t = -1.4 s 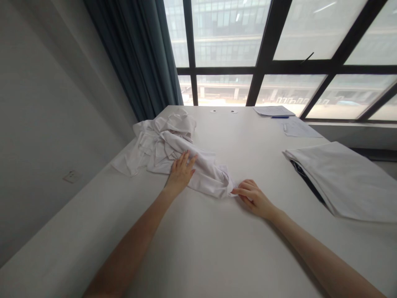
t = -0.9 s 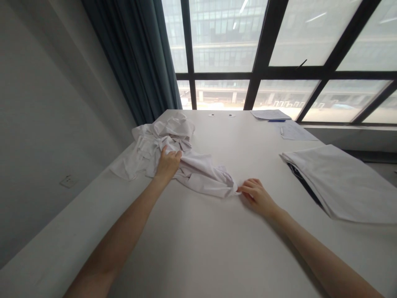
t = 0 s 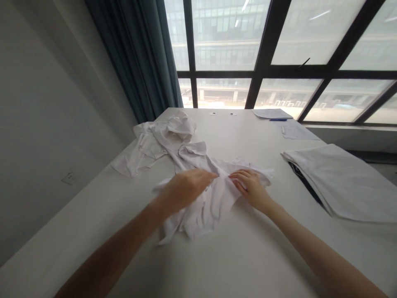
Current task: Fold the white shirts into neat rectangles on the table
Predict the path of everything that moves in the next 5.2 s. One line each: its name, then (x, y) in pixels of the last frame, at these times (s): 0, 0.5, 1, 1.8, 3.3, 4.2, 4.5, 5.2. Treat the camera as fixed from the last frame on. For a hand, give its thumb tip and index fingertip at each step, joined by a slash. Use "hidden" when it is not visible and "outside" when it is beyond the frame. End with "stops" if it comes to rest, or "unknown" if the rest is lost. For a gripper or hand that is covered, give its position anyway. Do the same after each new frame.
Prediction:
white button-up shirt: (205, 189) (203, 186) (208, 189) (209, 187) (209, 184) (212, 182) (214, 180) (215, 177)
left hand: (208, 183)/(215, 180) (183, 173)/(187, 164) (177, 186)/(172, 181) (195, 165)/(194, 162) (181, 157)/(181, 155) (184, 159)/(186, 151) (200, 159)/(202, 153) (207, 157)/(206, 150)
right hand: (234, 181)/(229, 179) (231, 171)/(217, 160) (297, 183)/(293, 170) (236, 160)/(236, 156) (335, 159)/(337, 149) (257, 154)/(257, 152) (236, 156)/(232, 153) (231, 155)/(230, 150)

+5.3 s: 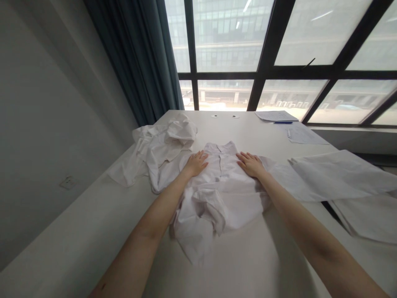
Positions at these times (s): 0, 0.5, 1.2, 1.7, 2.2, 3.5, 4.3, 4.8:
white button-up shirt: (218, 186) (219, 187) (221, 181) (220, 182) (223, 206) (224, 209) (225, 212) (227, 214)
left hand: (206, 163)/(207, 156) (203, 185)/(205, 175) (200, 177)/(203, 174) (197, 222)/(201, 220) (206, 251)/(215, 251) (181, 209)/(193, 200) (166, 223)/(167, 220) (168, 227)/(168, 204)
right hand: (238, 162)/(236, 156) (242, 191)/(236, 181) (244, 193)/(238, 187) (241, 207)/(235, 188) outside/(308, 294) (335, 250)/(322, 239) (284, 206)/(283, 197) (292, 200)/(293, 189)

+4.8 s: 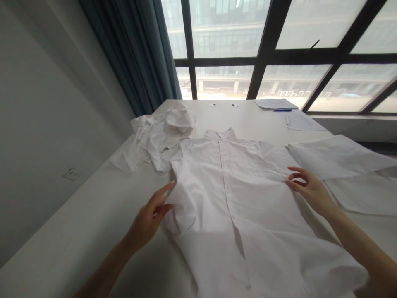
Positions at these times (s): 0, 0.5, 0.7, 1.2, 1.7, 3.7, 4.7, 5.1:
white button-up shirt: (226, 192) (228, 194) (228, 194) (228, 193) (228, 195) (228, 194) (226, 182) (226, 181)
left hand: (171, 203)/(171, 185) (158, 227)/(165, 222) (167, 209)/(166, 215) outside/(206, 261) (182, 296)/(193, 293) (229, 255)/(233, 256) (207, 179)/(209, 174) (225, 253)/(225, 229)
right hand: (286, 179)/(288, 170) (280, 185)/(276, 180) (262, 217)/(258, 214) (245, 290)/(240, 286) outside unknown

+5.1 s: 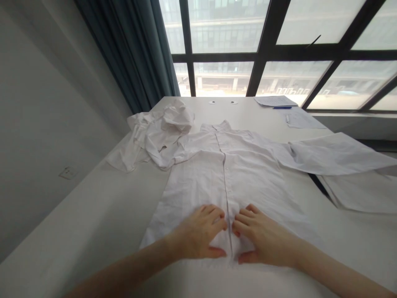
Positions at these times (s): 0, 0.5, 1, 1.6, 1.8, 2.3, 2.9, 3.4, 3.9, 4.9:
left hand: (224, 254)/(225, 229) (210, 247)/(215, 241) (220, 266)/(224, 265) (185, 236)/(195, 214) (180, 235)/(191, 217) (167, 204)/(174, 197) (160, 151)/(158, 149) (119, 148)/(114, 151) (170, 151)/(171, 148) (187, 136)/(188, 137)
right hand: (237, 259)/(239, 240) (248, 241)/(245, 245) (250, 250)/(249, 256) (257, 239)/(245, 215) (269, 229)/(259, 208) (286, 218)/(279, 202) (258, 172)/(253, 166) (257, 173)/(253, 166) (258, 170)/(253, 168) (244, 145)/(244, 142)

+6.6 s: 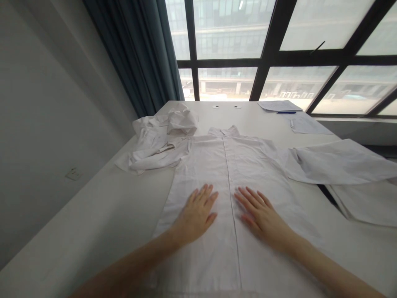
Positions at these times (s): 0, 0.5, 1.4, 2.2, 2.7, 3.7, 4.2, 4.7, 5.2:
left hand: (212, 210)/(216, 192) (195, 229)/(202, 207) (194, 290)/(191, 294) (216, 150)/(217, 147) (211, 146)/(210, 139) (211, 145)/(206, 138) (222, 155)/(218, 146) (192, 154)/(194, 149) (150, 165)/(149, 156)
right hand: (244, 212)/(236, 194) (270, 226)/(264, 204) (274, 297)/(268, 277) (244, 148)/(239, 145) (243, 142)/(240, 139) (241, 142)/(244, 137) (231, 153)/(231, 146) (248, 152)/(248, 146) (253, 174)/(247, 163)

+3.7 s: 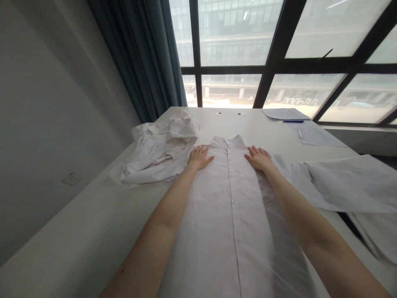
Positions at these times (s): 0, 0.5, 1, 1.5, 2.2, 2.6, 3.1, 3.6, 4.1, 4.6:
white button-up shirt: (231, 200) (231, 200) (231, 200) (232, 202) (232, 206) (232, 206) (231, 206) (232, 207) stops
left hand: (213, 156)/(207, 147) (224, 169)/(220, 158) (191, 167)/(194, 161) (144, 179)/(144, 168) (132, 151)/(132, 148) (210, 177)/(207, 180) (189, 186)/(190, 187) (178, 193)/(180, 193) (209, 203)/(208, 202) (207, 192)/(211, 193)
right hand: (245, 154)/(248, 148) (234, 166)/(234, 158) (253, 167)/(252, 159) (259, 194)/(252, 181) (269, 207)/(260, 192) (260, 202)/(252, 191) (225, 211)/(215, 200) (222, 208)/(215, 206) (236, 200)/(230, 200) (240, 209)/(231, 215)

